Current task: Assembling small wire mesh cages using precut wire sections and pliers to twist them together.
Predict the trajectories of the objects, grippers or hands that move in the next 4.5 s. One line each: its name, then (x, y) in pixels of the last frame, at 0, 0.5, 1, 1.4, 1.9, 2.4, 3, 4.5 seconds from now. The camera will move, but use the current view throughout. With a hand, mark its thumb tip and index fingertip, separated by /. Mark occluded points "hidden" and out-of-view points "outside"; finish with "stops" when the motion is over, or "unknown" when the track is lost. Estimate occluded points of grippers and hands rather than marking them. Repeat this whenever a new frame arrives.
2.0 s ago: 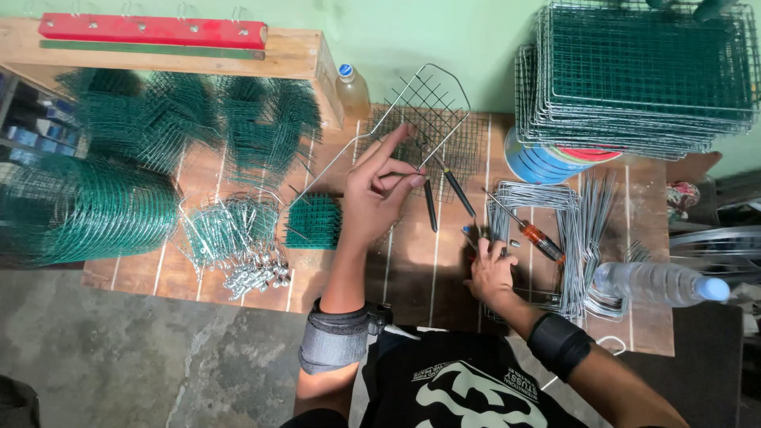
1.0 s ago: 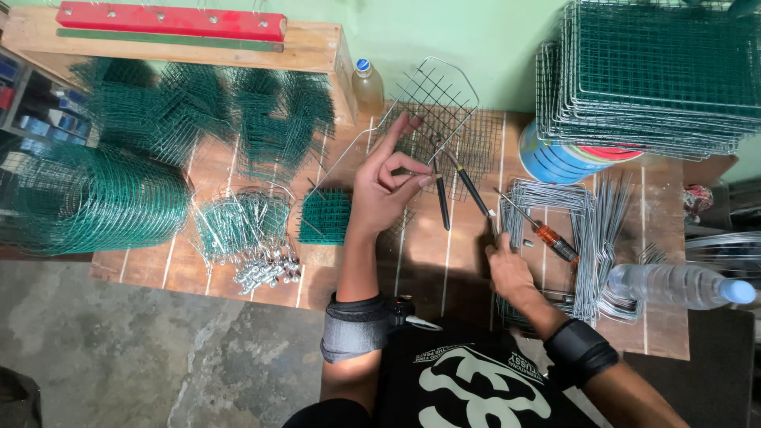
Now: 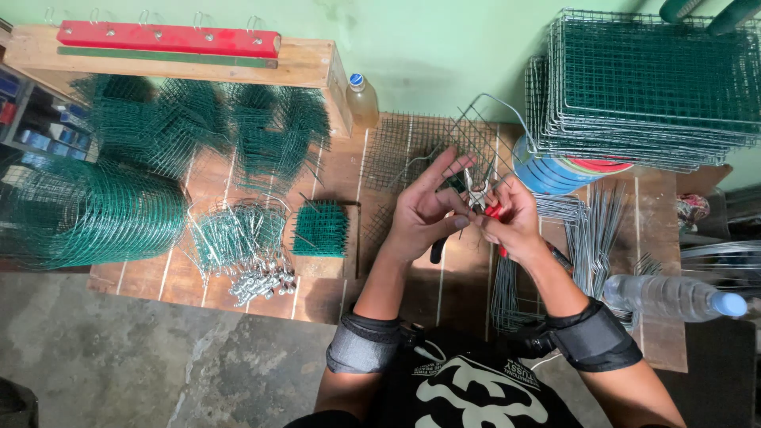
bent wire frame with green mesh piece: (472, 149) (428, 113) (429, 110) (409, 107) (419, 109) (421, 118) (423, 123) (454, 163)
red-handled long-nose pliers: (485, 204) (449, 179) (458, 186) (472, 200) (477, 210) (470, 214) (470, 219) (465, 229)
left hand: (467, 222)/(453, 151) (447, 184)/(403, 132) (451, 182)/(403, 130) (427, 181)/(375, 121) (428, 186)/(385, 119) (421, 190)/(389, 126) (417, 196)/(397, 132) (428, 228)/(416, 162)
right hand: (478, 221)/(505, 204) (455, 197)/(468, 194) (440, 201)/(453, 188) (482, 218)/(478, 205) (484, 230)/(487, 235) (475, 231)/(482, 236) (474, 238)/(479, 236) (462, 235)/(469, 228)

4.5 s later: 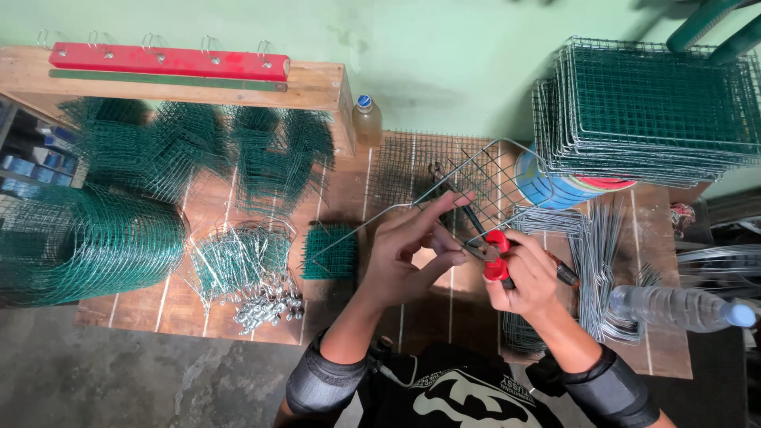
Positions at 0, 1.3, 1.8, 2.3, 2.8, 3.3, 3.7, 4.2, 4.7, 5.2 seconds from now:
bent wire frame with green mesh piece: (490, 193) (494, 195) (477, 202) (483, 219) (503, 214) (495, 202) (482, 186) (471, 197) (472, 223) (478, 224)
red-handled long-nose pliers: (493, 254) (498, 257) (502, 264) (513, 279) (523, 277) (514, 269) (503, 260) stops
left hand: (462, 258)/(452, 193) (465, 250)/(461, 197) (461, 263)/(444, 200) (470, 277)/(449, 217) (487, 274)/(467, 216) (480, 264)/(458, 203) (470, 245)/(459, 197) (465, 233)/(460, 203) (461, 239)/(476, 226) (468, 241)/(480, 227)
right hand: (488, 260)/(495, 253) (492, 272)/(497, 262) (494, 278)/(503, 268) (508, 291)/(515, 278) (524, 295)/(532, 283) (513, 291)/(521, 278) (502, 283)/(512, 276) (497, 285)/(505, 279) (496, 285)/(509, 282) (502, 284)/(512, 280)

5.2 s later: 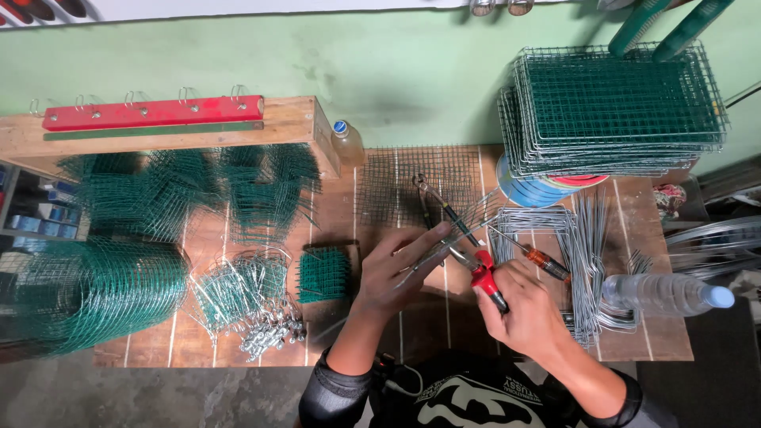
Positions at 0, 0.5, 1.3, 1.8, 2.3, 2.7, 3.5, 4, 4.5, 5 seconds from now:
bent wire frame with green mesh piece: (445, 238) (427, 185) (462, 222) (446, 219) (415, 208) (413, 209) (412, 213) (413, 214) (417, 222) (414, 229)
red-handled long-nose pliers: (480, 269) (511, 242) (549, 199) (526, 211) (497, 245) (494, 248) (492, 251) (495, 252) (495, 255) (500, 259)
left hand: (438, 254)/(445, 241) (438, 248)/(412, 199) (477, 251)/(483, 222) (457, 243)/(459, 220) (432, 228)/(435, 213) (428, 228)/(432, 214) (430, 234)/(432, 214) (429, 236)/(433, 219) (437, 243)/(439, 225) (437, 254)/(449, 238)
right hand: (480, 290)/(489, 285) (511, 268)/(502, 264) (506, 224)/(537, 245) (521, 233)/(505, 235) (494, 269)/(496, 258) (490, 267)/(496, 263) (493, 270)/(499, 271) (494, 270)/(497, 269) (496, 273)/(501, 280) (501, 281)/(507, 277)

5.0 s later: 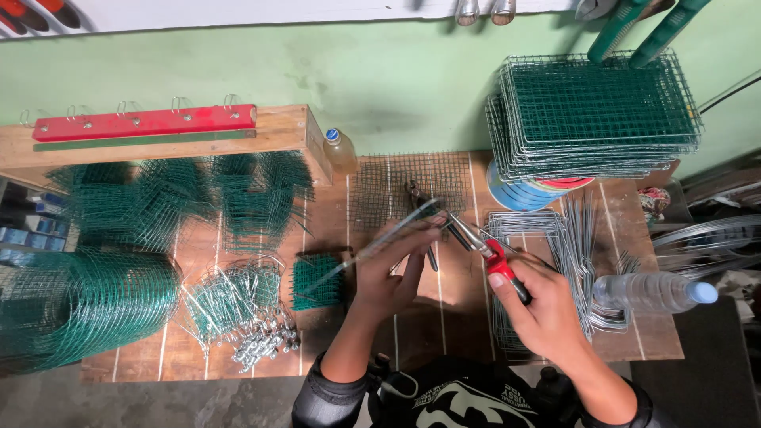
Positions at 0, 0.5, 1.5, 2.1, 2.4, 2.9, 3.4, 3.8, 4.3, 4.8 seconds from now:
bent wire frame with green mesh piece: (407, 228) (414, 235) (421, 240) (420, 251) (418, 261) (416, 232) (423, 234) (433, 239) (443, 221) (459, 227)
red-handled long-nose pliers: (491, 257) (502, 263) (496, 269) (492, 271) (487, 273) (492, 262) (506, 262) (511, 270) (526, 223) (531, 205)
left hand: (430, 253)/(440, 236) (424, 266)/(426, 225) (438, 273)/(435, 241) (437, 262)/(439, 259) (434, 262)/(443, 265) (430, 254)/(428, 241) (429, 264)/(428, 227) (435, 273)/(441, 234) (451, 257)/(452, 215) (463, 292)/(461, 234)
right hand: (492, 278)/(498, 274) (495, 282)/(503, 268) (483, 275)/(498, 270) (480, 288)/(489, 279) (483, 293)/(490, 292) (490, 284)/(492, 272) (501, 274)/(513, 265) (512, 277)/(528, 274) (501, 258)/(518, 255) (496, 229)/(518, 241)

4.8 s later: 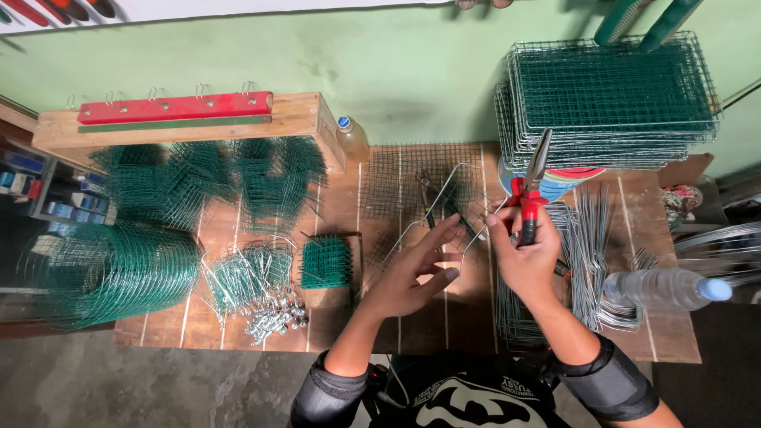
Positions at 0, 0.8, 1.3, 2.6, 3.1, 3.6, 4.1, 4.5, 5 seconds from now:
bent wire frame with green mesh piece: (454, 214) (447, 225) (445, 221) (367, 172) (370, 165) (376, 163) (379, 177) (369, 170) (368, 171)
red-handled long-nose pliers: (528, 194) (518, 202) (510, 208) (477, 244) (464, 226) (463, 222) (460, 226) stops
left hand: (455, 278)/(455, 221) (438, 257)/(439, 225) (438, 257)/(430, 221) (381, 189)/(371, 176) (389, 181)/(378, 168) (396, 180)/(382, 169) (393, 188)/(382, 178) (388, 184)/(375, 175) (388, 187)/(375, 177)
right hand: (492, 217)/(513, 230) (489, 231)/(499, 221) (484, 238)/(505, 244) (479, 267)/(480, 256) (463, 244)/(465, 231) (460, 238)/(463, 245) (459, 243)/(464, 255) (456, 243)/(460, 253) (457, 243)/(459, 250)

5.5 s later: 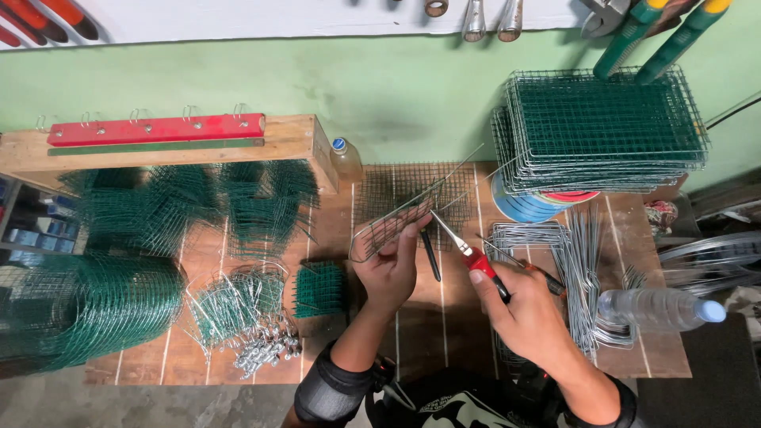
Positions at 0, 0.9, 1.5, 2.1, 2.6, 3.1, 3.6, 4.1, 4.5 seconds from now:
bent wire frame with green mesh piece: (395, 221) (375, 221) (403, 225) (396, 232) (396, 248) (393, 252) (405, 251) (426, 266) (488, 297)
red-handled long-nose pliers: (474, 258) (477, 254) (484, 259) (483, 268) (486, 272) (489, 271) (497, 273) (518, 286) (552, 289)
left hand: (409, 228)/(397, 218) (410, 230)/(384, 225) (424, 259)/(412, 221) (426, 261)/(409, 236) (431, 263)/(407, 245) (429, 256)/(402, 243) (436, 254)/(419, 243) (455, 260)/(434, 266) (499, 285)/(477, 287)
right hand: (475, 275)/(486, 288) (476, 278)/(480, 268) (474, 286)/(495, 262) (469, 286)/(482, 269) (480, 295)/(488, 280) (478, 290)/(492, 276) (486, 293)/(497, 280) (512, 306)/(523, 297) (553, 315)/(557, 303)

